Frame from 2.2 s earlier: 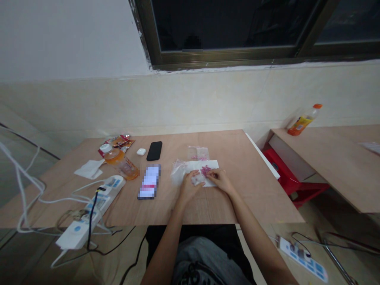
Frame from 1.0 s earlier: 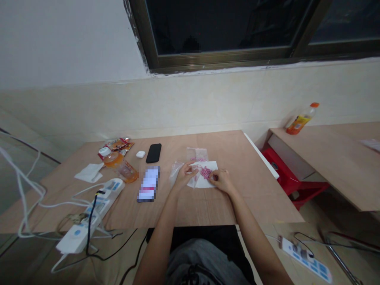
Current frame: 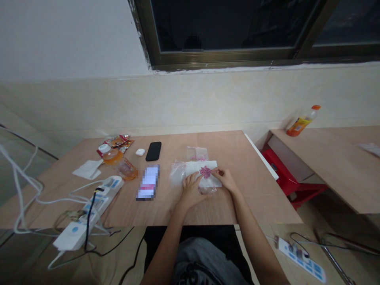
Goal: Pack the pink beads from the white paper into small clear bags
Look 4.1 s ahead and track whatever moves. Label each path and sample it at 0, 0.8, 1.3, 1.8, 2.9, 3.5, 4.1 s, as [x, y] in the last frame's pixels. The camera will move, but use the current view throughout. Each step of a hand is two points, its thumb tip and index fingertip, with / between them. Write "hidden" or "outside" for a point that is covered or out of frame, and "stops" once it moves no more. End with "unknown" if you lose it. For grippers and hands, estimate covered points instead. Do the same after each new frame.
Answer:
small clear zip bag: [207, 185] [202, 181] stops
left hand: [210, 196]/[205, 176] [205, 186]/[199, 174] stops

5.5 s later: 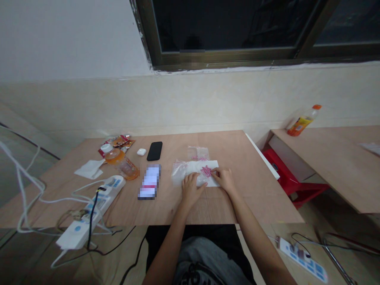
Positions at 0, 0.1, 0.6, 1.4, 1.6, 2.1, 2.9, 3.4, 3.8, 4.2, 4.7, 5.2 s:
small clear zip bag: [202, 180] [202, 180] [202, 180] [201, 179] [200, 179] [205, 187] [206, 189] [206, 194] [206, 194] [207, 191] [208, 187] [207, 193]
left hand: [205, 184]/[201, 175] [205, 184]/[201, 176] [205, 184]/[201, 175] [204, 183]/[199, 174] [204, 183]/[195, 171] [197, 178]/[200, 181] [200, 181]/[201, 184] [202, 185]/[204, 187] stops
right hand: [212, 173]/[211, 172] [211, 173]/[211, 172] [211, 172]/[211, 173] [207, 176]/[206, 178] [206, 179]/[206, 180] [208, 176]/[207, 172] [207, 178]/[207, 172] [204, 182]/[204, 176] [205, 181]/[206, 176] [205, 179]/[206, 174] [208, 176]/[209, 173] [205, 182]/[204, 176]

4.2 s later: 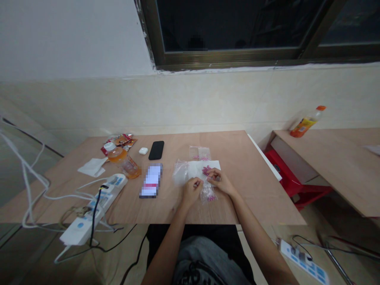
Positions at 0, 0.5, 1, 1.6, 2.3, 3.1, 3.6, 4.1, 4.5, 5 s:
small clear zip bag: [208, 191] [209, 187] [208, 193] [209, 173] [204, 153] stops
small clear zip bag: hidden hidden hidden hidden [180, 171] [183, 167] [193, 169] [202, 176] stops
left hand: [202, 182]/[203, 186] [202, 181]/[203, 184] [203, 183]/[205, 185] [203, 179]/[205, 180] [204, 181]/[205, 180] [190, 165]/[178, 161] [198, 172]/[190, 163] [206, 180]/[201, 170] stops
right hand: [207, 179]/[207, 174] [209, 176]/[210, 173] [206, 181]/[206, 176] [211, 165]/[210, 162] [210, 147]/[214, 142] [218, 166]/[217, 166] [217, 167]/[216, 166] [213, 170]/[212, 170] stops

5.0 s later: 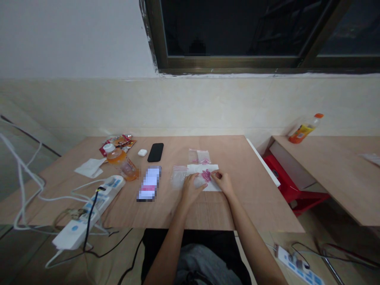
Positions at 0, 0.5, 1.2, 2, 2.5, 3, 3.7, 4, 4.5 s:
right hand: [210, 174]/[211, 175] [211, 173]/[210, 172] [212, 174]/[211, 174] [211, 173]/[210, 171] [211, 173]/[210, 173] [210, 173]/[209, 173] [208, 175]/[205, 174] [211, 170]/[208, 167] [210, 170]/[207, 170]

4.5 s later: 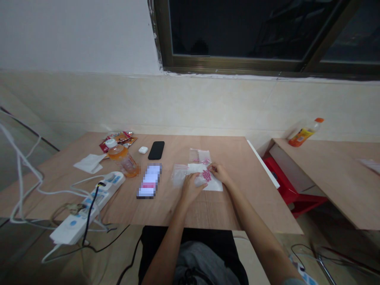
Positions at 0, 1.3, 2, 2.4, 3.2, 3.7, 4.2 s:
right hand: [210, 170]/[207, 170] [210, 170]/[209, 169] [208, 170]/[208, 171] [208, 170]/[208, 171] [204, 176]/[204, 178] [210, 171]/[208, 170] [210, 172]/[208, 171]

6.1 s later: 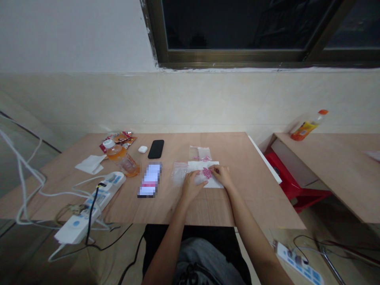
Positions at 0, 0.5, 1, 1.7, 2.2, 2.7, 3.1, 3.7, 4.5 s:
right hand: [211, 170]/[209, 169] [210, 171]/[209, 170] [210, 170]/[210, 171] [210, 169]/[210, 170] [205, 172]/[204, 173] [211, 171]/[209, 170] [211, 172]/[209, 172] [209, 171]/[208, 172] [202, 178]/[203, 179]

